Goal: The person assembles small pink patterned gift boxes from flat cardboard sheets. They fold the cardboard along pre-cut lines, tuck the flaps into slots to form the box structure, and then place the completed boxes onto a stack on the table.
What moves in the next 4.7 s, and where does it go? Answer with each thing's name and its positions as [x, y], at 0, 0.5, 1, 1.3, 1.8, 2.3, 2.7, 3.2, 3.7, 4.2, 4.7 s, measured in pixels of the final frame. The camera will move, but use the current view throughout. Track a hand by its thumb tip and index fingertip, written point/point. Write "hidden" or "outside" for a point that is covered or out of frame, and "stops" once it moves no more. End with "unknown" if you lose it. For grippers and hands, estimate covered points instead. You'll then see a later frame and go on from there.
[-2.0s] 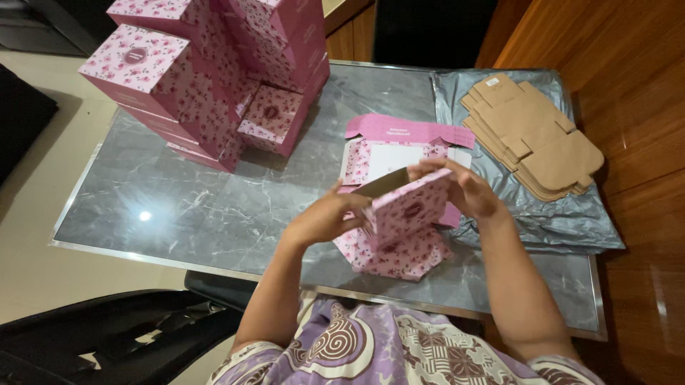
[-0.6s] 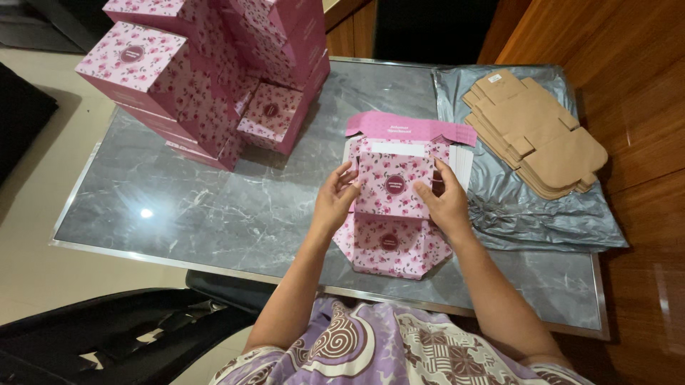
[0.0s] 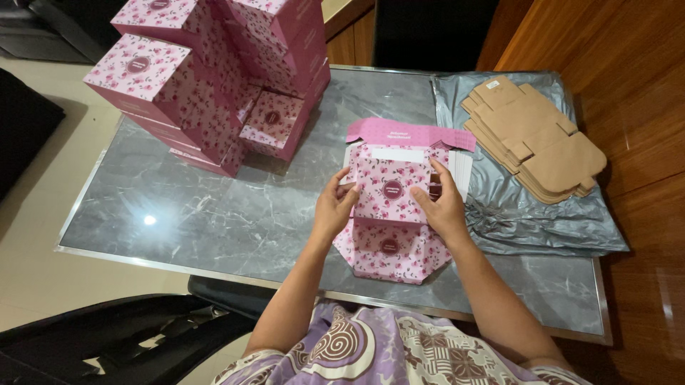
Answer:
pink floral gift box: [392, 190] [390, 195] [380, 206] [381, 205] [388, 201] [384, 206] [344, 191] [266, 125] [263, 113] [277, 99] [277, 101]
left hand: [358, 189]/[348, 169] [359, 194]/[352, 179] [359, 228]/[335, 169] [359, 230]/[337, 171] [362, 219]/[346, 164] [357, 197]/[347, 166] [313, 181]/[305, 164] [261, 147]/[242, 144] [264, 142]/[257, 141] [285, 128]/[268, 134] [374, 207]/[369, 185]
right hand: [410, 190]/[431, 160] [410, 194]/[432, 161] [404, 249]/[420, 242] [405, 242]/[423, 237] [420, 216]/[429, 172] [413, 207]/[418, 179] [382, 209]/[391, 178] [344, 157]/[342, 143] [397, 186]/[392, 173] [449, 203]/[449, 189] [402, 240]/[403, 210]

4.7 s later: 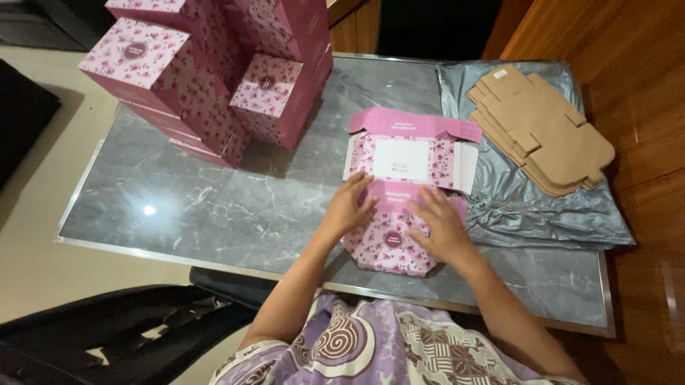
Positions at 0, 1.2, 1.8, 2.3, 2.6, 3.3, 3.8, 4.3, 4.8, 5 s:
pink floral cardboard box blank: [399, 187] [405, 190] [411, 176] [421, 150] [396, 143] stops
left hand: [375, 199]/[370, 176] [364, 267]/[370, 228] [380, 215]/[367, 188] [418, 235]/[415, 196] [393, 228]/[398, 217] [386, 225]/[377, 219] [382, 224]/[355, 184] [379, 223]/[382, 192] [408, 241]/[399, 196] [408, 243]/[400, 196]
right hand: [404, 232]/[405, 202] [398, 264]/[392, 254] [433, 216]/[429, 202] [467, 198]/[466, 179] [438, 227]/[447, 204] [409, 226]/[420, 223] [420, 222]/[447, 188] [425, 222]/[439, 187] [403, 231]/[411, 193] [404, 216]/[409, 184]

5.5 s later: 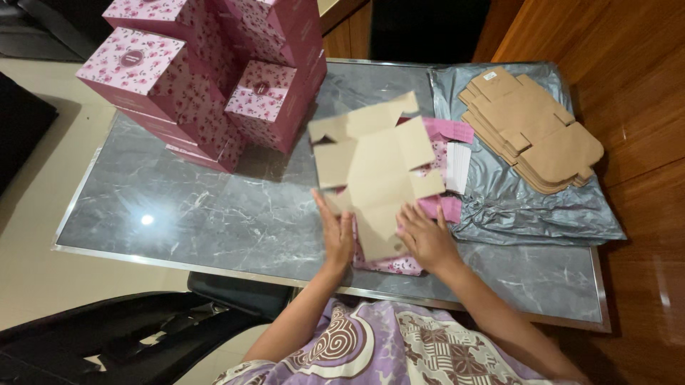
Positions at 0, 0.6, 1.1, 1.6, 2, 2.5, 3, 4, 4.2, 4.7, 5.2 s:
pink floral cardboard box blank: [377, 174] [385, 188] [386, 189] [387, 189] [388, 195] [397, 210] [398, 209] [397, 174] [395, 161] [405, 175] [415, 179]
left hand: [349, 213]/[313, 193] [406, 250]/[400, 203] [385, 228]/[390, 196] [377, 215]/[330, 180] [382, 204]/[366, 165] [369, 192]/[360, 167] [374, 181]/[375, 148] [340, 153]/[305, 139] [336, 167]/[300, 152] [339, 198]/[328, 167] [339, 209]/[342, 202]
right hand: [401, 235]/[399, 216] [416, 237]/[448, 205] [409, 216]/[403, 203] [410, 210]/[442, 171] [393, 206]/[397, 174] [418, 185]/[420, 179] [415, 187]/[409, 162] [393, 251]/[383, 221] [405, 233]/[406, 188] [431, 191]/[422, 186] [405, 215]/[400, 208]

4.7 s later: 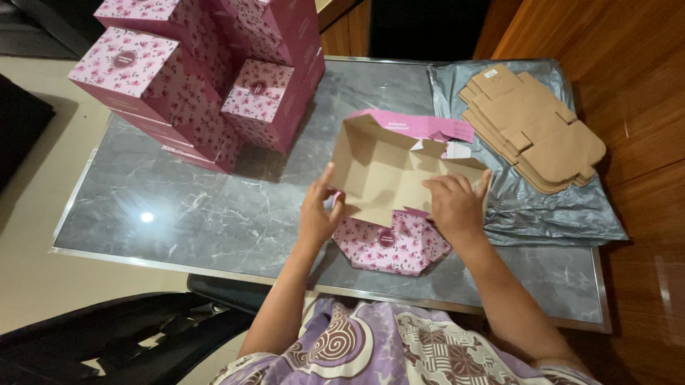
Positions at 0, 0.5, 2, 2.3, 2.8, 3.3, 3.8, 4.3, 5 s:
pink floral cardboard box blank: [407, 174] [417, 179] [351, 156] [352, 175] [350, 155] [346, 154] [371, 195] [376, 192] [381, 191]
left hand: [340, 197]/[328, 166] [340, 208]/[343, 201] [373, 191]/[374, 193] [375, 186]/[375, 202] [383, 192]/[393, 203] [388, 195]/[399, 205] [360, 207]/[388, 186] [362, 219]/[361, 214] [387, 210]/[387, 205]
right hand: [433, 191]/[424, 186] [406, 215]/[402, 208] [391, 227]/[385, 210] [394, 218]/[392, 202] [394, 215]/[393, 195] [399, 209]/[400, 188] [434, 192]/[433, 172] [394, 265]/[398, 245] [429, 223]/[438, 221]

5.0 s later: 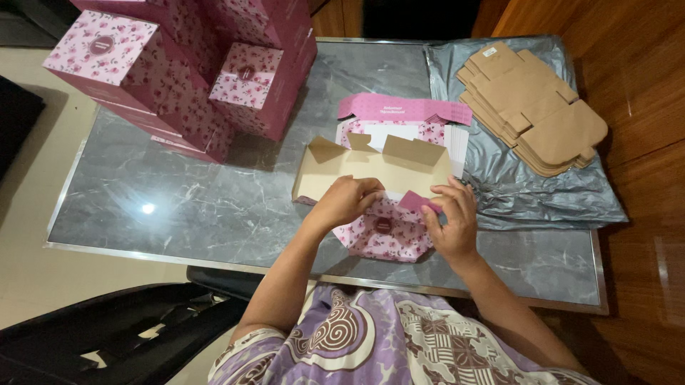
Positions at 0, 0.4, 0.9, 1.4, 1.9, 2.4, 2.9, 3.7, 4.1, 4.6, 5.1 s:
pink floral cardboard box blank: [375, 176] [373, 176] [373, 176] [368, 174] [378, 156] [385, 140] [377, 148] [384, 155] [384, 163] [379, 175] [378, 176]
left hand: [380, 195]/[381, 191] [382, 197]/[383, 192] [393, 200]/[393, 197] [396, 216]/[399, 204] [360, 196]/[355, 167] [382, 202]/[384, 199] [390, 180]/[390, 171] [388, 178]/[386, 185] [388, 175]/[387, 181] [388, 179]/[389, 177] [394, 182]/[399, 181]
right hand: [424, 208]/[433, 205] [423, 209]/[430, 208] [422, 208]/[429, 206] [420, 213]/[422, 207] [414, 202]/[416, 194] [413, 192]/[405, 187] [395, 194]/[408, 180] [402, 200]/[405, 191] [404, 198]/[405, 190] [407, 200]/[402, 189] [408, 195]/[405, 184]

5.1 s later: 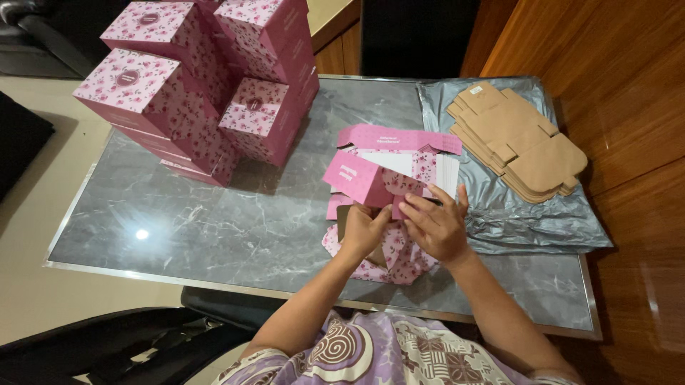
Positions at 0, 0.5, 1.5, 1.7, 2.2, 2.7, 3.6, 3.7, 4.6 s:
pink floral cardboard box blank: [377, 200] [381, 200] [391, 207] [398, 198] [384, 170] [398, 168] [387, 165] [384, 164] [412, 218]
left hand: [391, 206]/[396, 205] [397, 214]/[402, 206] [361, 196]/[374, 180] [333, 197]/[361, 189] [369, 207]/[367, 205] [370, 208]/[373, 201] [383, 206]/[385, 200] [383, 207]/[386, 200] [378, 237]/[381, 230]
right hand: [405, 218]/[402, 207] [405, 211]/[408, 206] [428, 193]/[432, 174] [429, 189]/[427, 176] [402, 253]/[402, 250] [418, 206]/[415, 196] [408, 206]/[408, 202] [406, 206]/[406, 202] [443, 172]/[429, 159]

